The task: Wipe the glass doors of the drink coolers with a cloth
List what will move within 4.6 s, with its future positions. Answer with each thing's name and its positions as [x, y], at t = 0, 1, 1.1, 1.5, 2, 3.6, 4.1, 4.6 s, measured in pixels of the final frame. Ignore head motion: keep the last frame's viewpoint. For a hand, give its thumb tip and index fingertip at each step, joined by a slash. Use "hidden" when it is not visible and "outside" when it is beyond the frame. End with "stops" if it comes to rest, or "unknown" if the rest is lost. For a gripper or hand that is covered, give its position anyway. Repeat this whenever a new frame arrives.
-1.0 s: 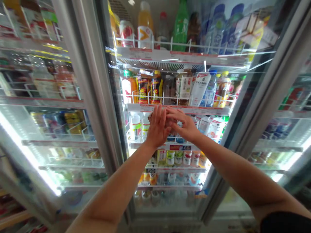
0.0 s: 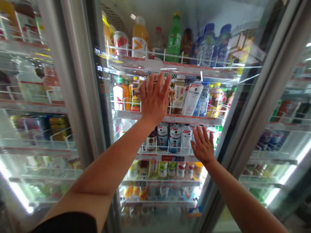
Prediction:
crumpled beige patterned cloth: [155, 89] [163, 120] [164, 125] [157, 132] [146, 135] [151, 95] [176, 108] [194, 118]
left hand: [168, 101]/[171, 81] [169, 129]/[181, 119] [168, 133]/[181, 126] [158, 136]/[171, 131] [150, 141]/[160, 135] [162, 112]/[167, 97] unknown
right hand: [191, 140]/[194, 130] [192, 140]/[195, 130] [192, 140]/[195, 130] [192, 141]/[195, 130] [193, 141]/[193, 130] [193, 140]/[192, 129] [195, 135]/[199, 124] [208, 146]/[203, 135]

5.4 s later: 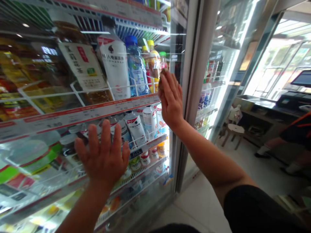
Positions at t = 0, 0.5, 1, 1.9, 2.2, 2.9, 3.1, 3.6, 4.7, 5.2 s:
crumpled beige patterned cloth: [164, 83] [161, 93] [135, 113] [55, 189] hidden hidden hidden hidden hidden hidden
left hand: [126, 146]/[119, 130] [127, 144]/[119, 129] [115, 161]/[104, 148] outside unknown
right hand: [161, 103]/[159, 84] [156, 118]/[148, 103] [137, 135]/[119, 126] [66, 196]/[0, 220] unknown

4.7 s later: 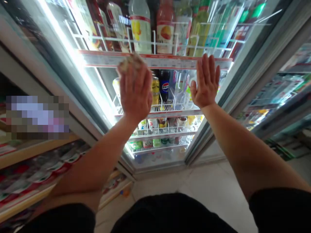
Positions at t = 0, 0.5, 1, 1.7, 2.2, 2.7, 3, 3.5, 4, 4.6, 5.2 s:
crumpled beige patterned cloth: [133, 70] [149, 78] [160, 82] outside [103, 13] [126, 39] outside outside [130, 21] [150, 86] [112, 7]
left hand: [151, 92]/[149, 73] [153, 93]/[161, 77] [159, 85]/[166, 70] [137, 56]/[134, 12] [140, 68]/[139, 32] [143, 71]/[150, 42] [135, 52]/[138, 7] [138, 36]/outside [150, 69]/[161, 42] [148, 95]/[162, 85] [140, 59]/[144, 19]

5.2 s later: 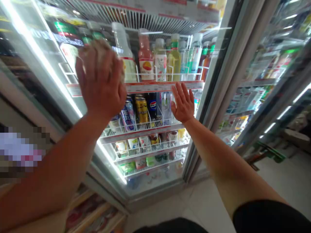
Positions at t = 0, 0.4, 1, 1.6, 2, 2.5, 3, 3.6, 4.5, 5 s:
crumpled beige patterned cloth: [99, 60] [139, 72] [137, 74] [158, 121] [170, 103] [169, 109] [156, 107] [137, 94] [182, 79] [198, 79]
left hand: [125, 89]/[124, 65] [147, 93]/[156, 73] [153, 100]/[154, 76] [132, 115]/[127, 93] [127, 117]/[122, 96] stops
right hand: [173, 102]/[171, 86] [173, 102]/[172, 86] [173, 103]/[172, 87] [160, 128]/[156, 117] [170, 117]/[164, 105] [167, 114]/[163, 103] [155, 114]/[149, 105] [146, 107]/[133, 101] [176, 97]/[176, 83] [190, 94]/[193, 79]

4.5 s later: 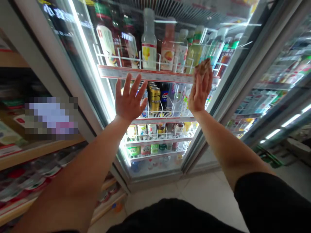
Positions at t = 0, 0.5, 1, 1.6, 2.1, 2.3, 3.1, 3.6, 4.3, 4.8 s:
crumpled beige patterned cloth: [203, 71] [218, 73] [178, 64] [166, 76] [162, 89] [162, 95] [173, 91] [177, 93] [180, 91] [169, 100]
left hand: [147, 100]/[147, 82] [147, 100]/[147, 82] [147, 100]/[147, 83] [146, 100]/[146, 83] [147, 101]/[147, 84] [168, 116]/[169, 97] [179, 100]/[181, 84] [179, 101]/[183, 85] [182, 101]/[189, 86] [173, 110]/[178, 97]
right hand: [194, 89]/[196, 75] [207, 87]/[212, 73] [178, 86]/[173, 70] [168, 88]/[160, 73] [167, 97]/[166, 80] [166, 106]/[172, 88] [193, 115]/[197, 106] stops

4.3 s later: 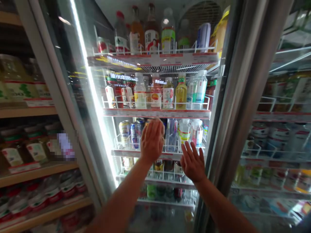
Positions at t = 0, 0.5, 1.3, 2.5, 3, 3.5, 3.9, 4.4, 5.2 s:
crumpled beige patterned cloth: [154, 129] [145, 137] [147, 156] [129, 130] [167, 147] [181, 116] [166, 121] [167, 106] [147, 81]
left hand: [160, 138]/[161, 124] [153, 147]/[154, 135] [149, 159]/[150, 148] [139, 139]/[132, 125] [167, 163]/[162, 143] [135, 144]/[127, 128] [138, 140]/[129, 127] [139, 141]/[129, 127] [137, 142]/[131, 128]
right hand: [182, 156]/[182, 146] [182, 157]/[183, 145] [183, 156]/[183, 146] [184, 156]/[183, 145] [171, 162]/[167, 151] [179, 134]/[173, 120] [168, 136]/[158, 124] [164, 121]/[156, 109] [146, 96]/[137, 85]

